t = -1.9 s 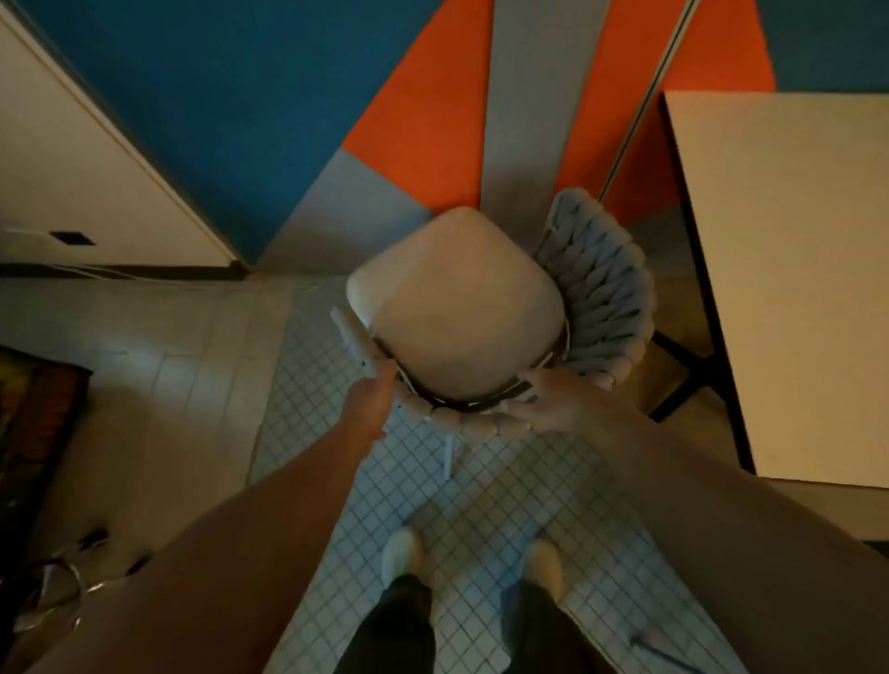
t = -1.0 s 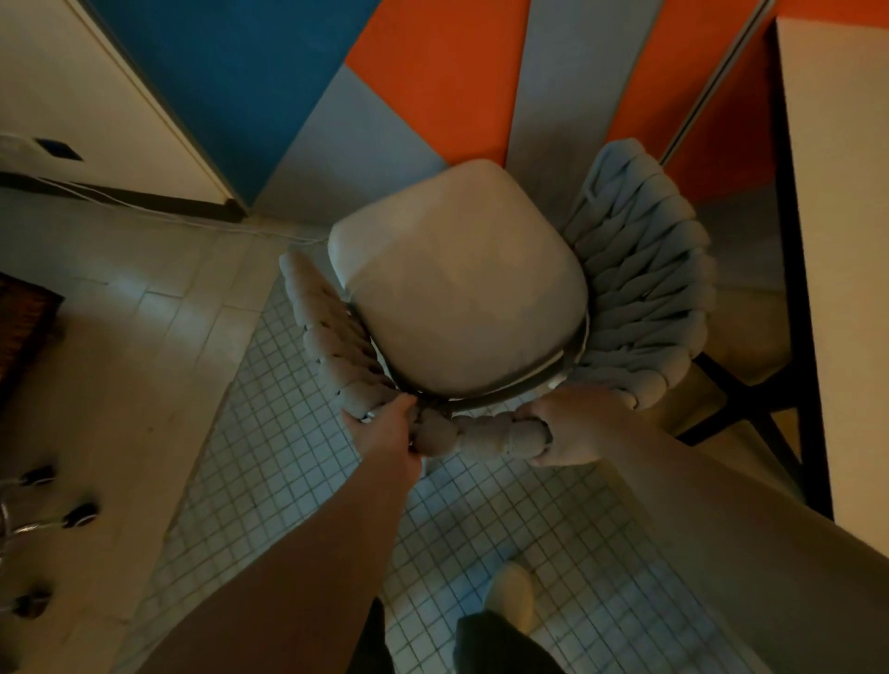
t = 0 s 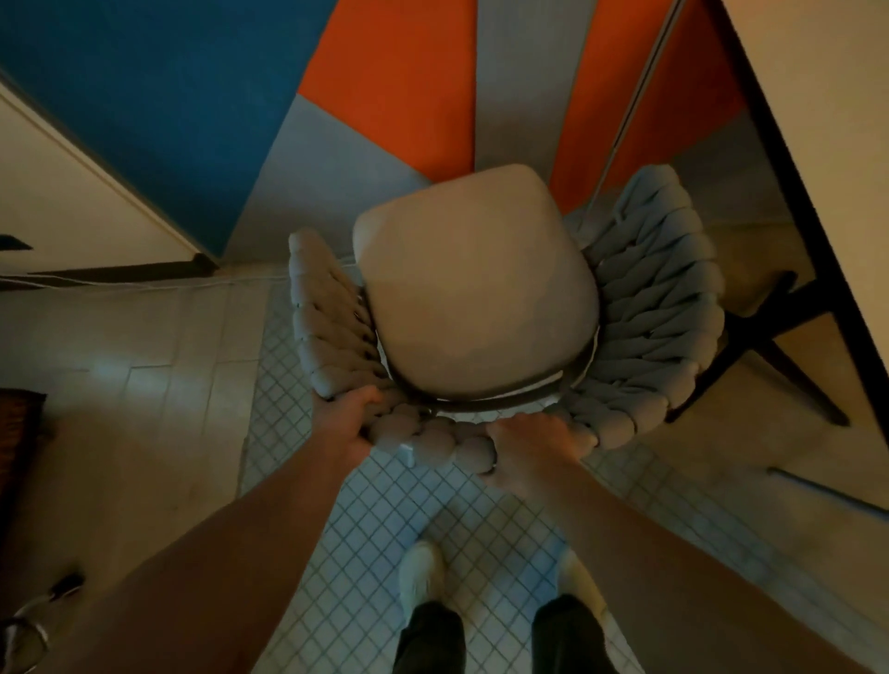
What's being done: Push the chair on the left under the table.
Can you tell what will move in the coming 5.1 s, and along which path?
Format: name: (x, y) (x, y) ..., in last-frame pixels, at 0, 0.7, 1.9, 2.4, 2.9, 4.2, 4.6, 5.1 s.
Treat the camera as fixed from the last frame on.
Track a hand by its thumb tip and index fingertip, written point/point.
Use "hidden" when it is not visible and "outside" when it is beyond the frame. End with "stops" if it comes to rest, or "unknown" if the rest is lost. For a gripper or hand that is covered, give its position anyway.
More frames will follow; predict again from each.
grey woven-back chair with cushion: (486, 317) (476, 315) (494, 321) (490, 321) (482, 324) (487, 315) (483, 314) (465, 304)
left hand: (384, 397)/(362, 373) (361, 361)/(338, 351) (429, 412)/(397, 403) (401, 402)/(390, 382) (364, 357)/(370, 342) (374, 351)/(356, 330) (365, 324)/(362, 295) (352, 289)/(359, 251)
right hand: (476, 468)/(487, 435) (427, 451)/(433, 415) (532, 425)/(537, 429) (494, 430)/(505, 432) (424, 417)/(436, 424) (421, 458)/(440, 423) (383, 434)/(413, 410) (340, 394)/(377, 385)

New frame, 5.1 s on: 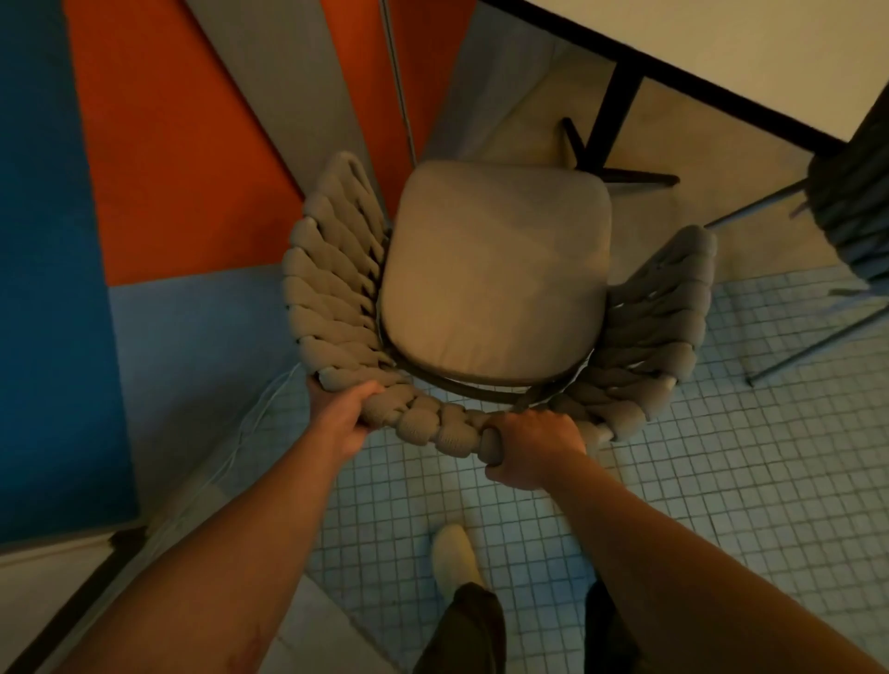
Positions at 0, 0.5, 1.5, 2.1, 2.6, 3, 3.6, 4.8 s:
grey woven-back chair with cushion: (490, 306) (500, 306) (469, 298) (440, 280) (441, 282) (428, 276) (412, 260) (415, 263)
left hand: (383, 387)/(351, 355) (400, 389)/(355, 361) (368, 374)/(344, 342) (347, 346)/(331, 317) (333, 314)/(308, 295) (329, 325)/(330, 305) (312, 302)/(309, 276) (309, 300)/(317, 280)
right hand: (484, 467)/(491, 432) (505, 423)/(501, 425) (497, 416)/(504, 429) (456, 400)/(458, 419) (403, 421)/(412, 388) (396, 412)/(408, 397) (367, 392)/(380, 377) (410, 384)/(422, 391)

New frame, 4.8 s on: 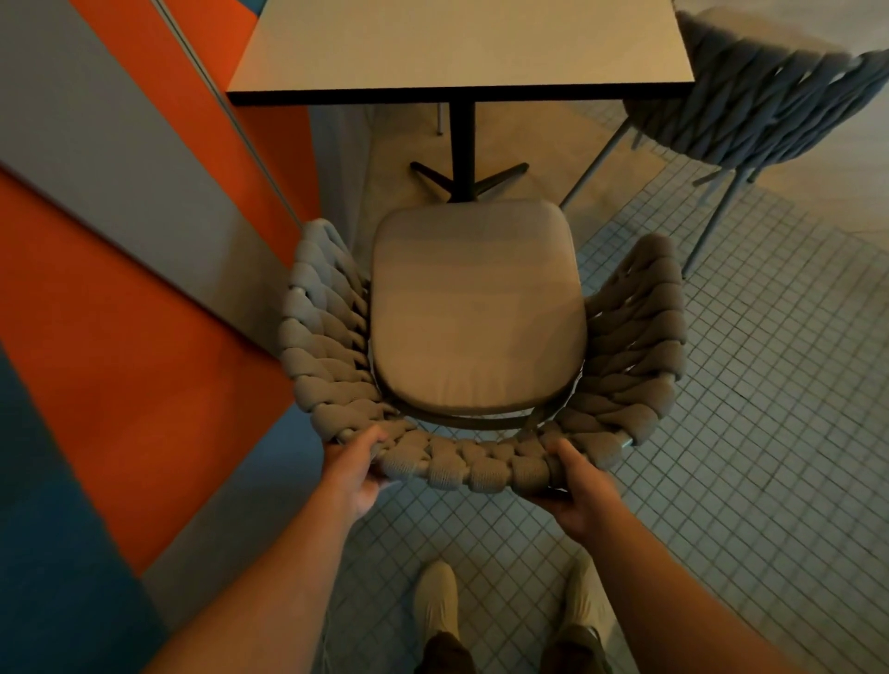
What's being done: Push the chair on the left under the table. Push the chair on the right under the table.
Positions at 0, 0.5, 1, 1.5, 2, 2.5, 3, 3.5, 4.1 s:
grey woven-back chair with cushion: (478, 339) (480, 347) (471, 320) (470, 323) (465, 341) (452, 325) stops
left hand: (388, 437)/(375, 414) (404, 454)/(389, 431) (393, 406)/(382, 393) (395, 420)/(372, 394) (379, 450)/(352, 420) (377, 466)/(344, 443) (425, 606)/(414, 544) (452, 585)/(455, 532) (731, 569)/(706, 526)
right hand: (544, 445)/(551, 444) (563, 455)/(567, 457) (544, 407)/(552, 411) (537, 415)/(547, 419) (528, 444)/(538, 446) (530, 481)/(540, 483) (528, 576)/(550, 533) (567, 598)/(586, 556) (853, 596)/(840, 564)

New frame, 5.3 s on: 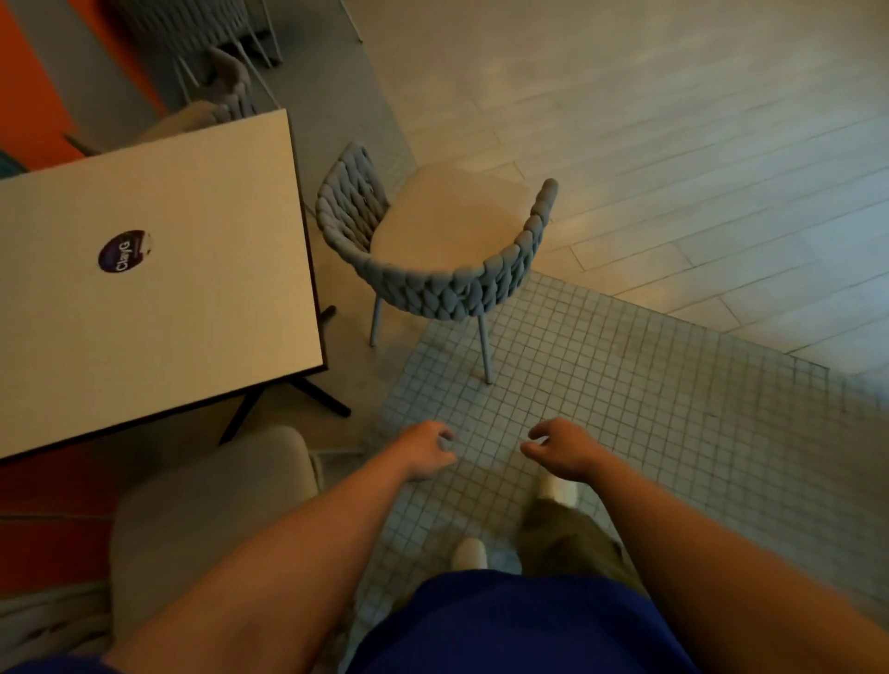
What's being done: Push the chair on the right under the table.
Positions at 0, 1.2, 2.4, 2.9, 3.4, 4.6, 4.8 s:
grey woven-back chair with cushion: (442, 243) (447, 228) (448, 217) (452, 212) (458, 195) (456, 212) (457, 209)
left hand: (455, 453)/(451, 438) (409, 265)/(395, 259) (466, 260)/(436, 276) (497, 247)/(463, 272) (415, 255)/(415, 258) (405, 269)/(390, 282) (418, 271)/(409, 283)
right hand: (519, 446)/(530, 436) (448, 260)/(452, 279) (498, 255)/(501, 251) (519, 231)/(523, 235) (528, 223)/(529, 230) (491, 264)/(494, 259) (503, 253)/(502, 248)

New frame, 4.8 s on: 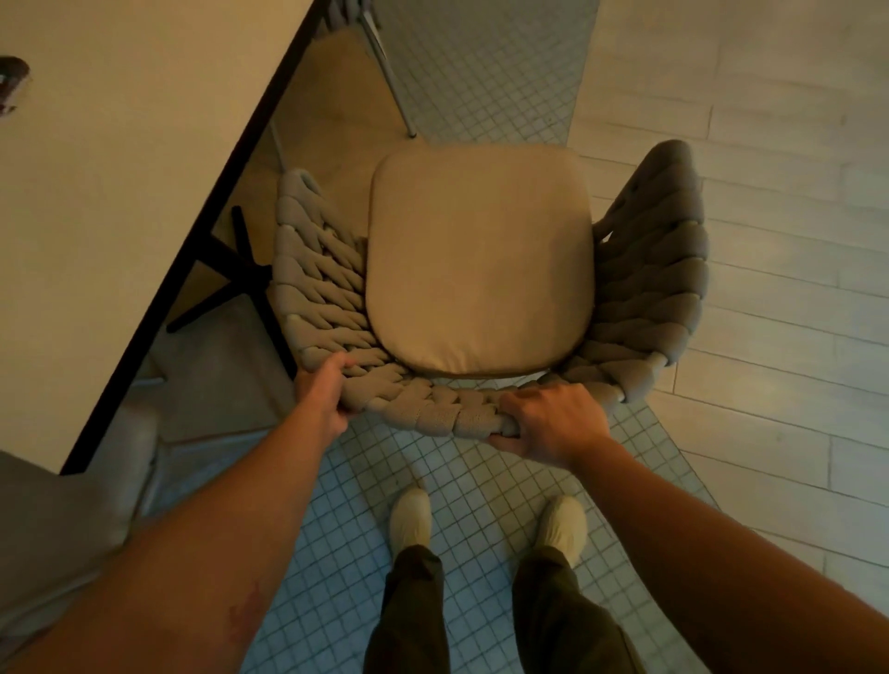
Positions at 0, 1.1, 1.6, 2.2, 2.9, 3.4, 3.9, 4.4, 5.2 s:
grey woven-back chair with cushion: (482, 292) (507, 272) (501, 270) (515, 256) (530, 246) (523, 250) (520, 248) (528, 244) (555, 220)
left hand: (356, 357)/(348, 354) (444, 410)/(408, 365) (475, 430)/(444, 376) (514, 426)/(468, 384) (569, 404)/(504, 376) (485, 400)/(488, 419) (482, 392)/(466, 393) (518, 400)/(495, 401) (543, 384)/(488, 404)
right hand: (483, 434)/(501, 409) (590, 389)/(584, 380) (573, 356)/(584, 370) (596, 344)/(607, 347) (617, 302)/(631, 305) (646, 335)/(636, 328) (636, 330)/(613, 321) (654, 305)/(630, 297) (648, 277)/(637, 287)

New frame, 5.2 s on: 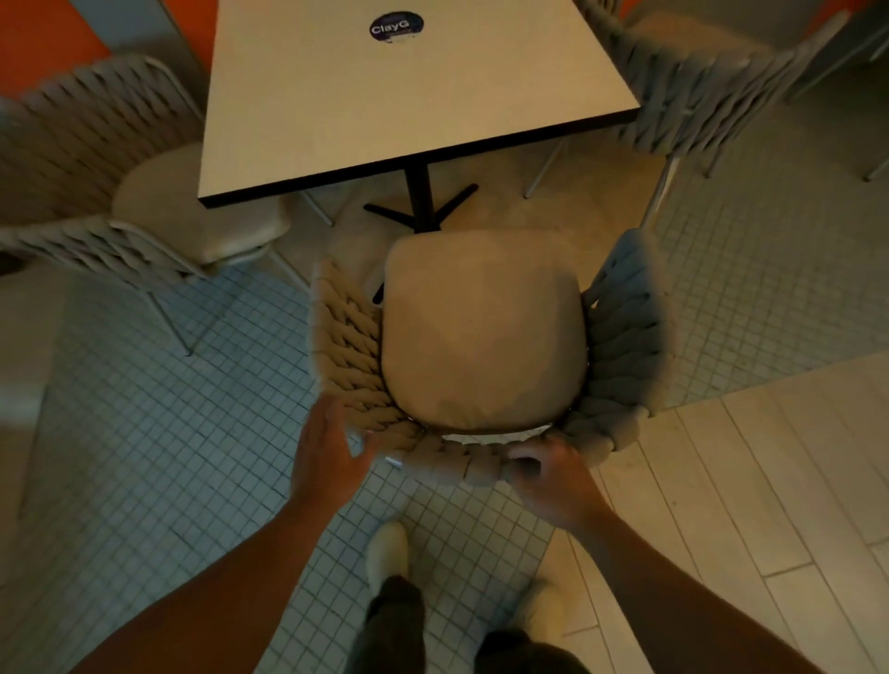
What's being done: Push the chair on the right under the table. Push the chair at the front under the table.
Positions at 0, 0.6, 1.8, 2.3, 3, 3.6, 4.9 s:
grey woven-back chair with cushion: (483, 359) (481, 358) (502, 350) (491, 357) (485, 366) stops
left hand: (382, 435)/(352, 406) (435, 482)/(416, 440) (440, 434)/(402, 444) (438, 458)/(423, 437) (442, 472)/(430, 454) (480, 587)/(459, 550) outside
right hand: (515, 474)/(505, 471) (537, 442)/(549, 459) (597, 402)/(600, 415) (582, 422)/(588, 422) (577, 434)/(586, 440) (604, 523)/(615, 506) outside

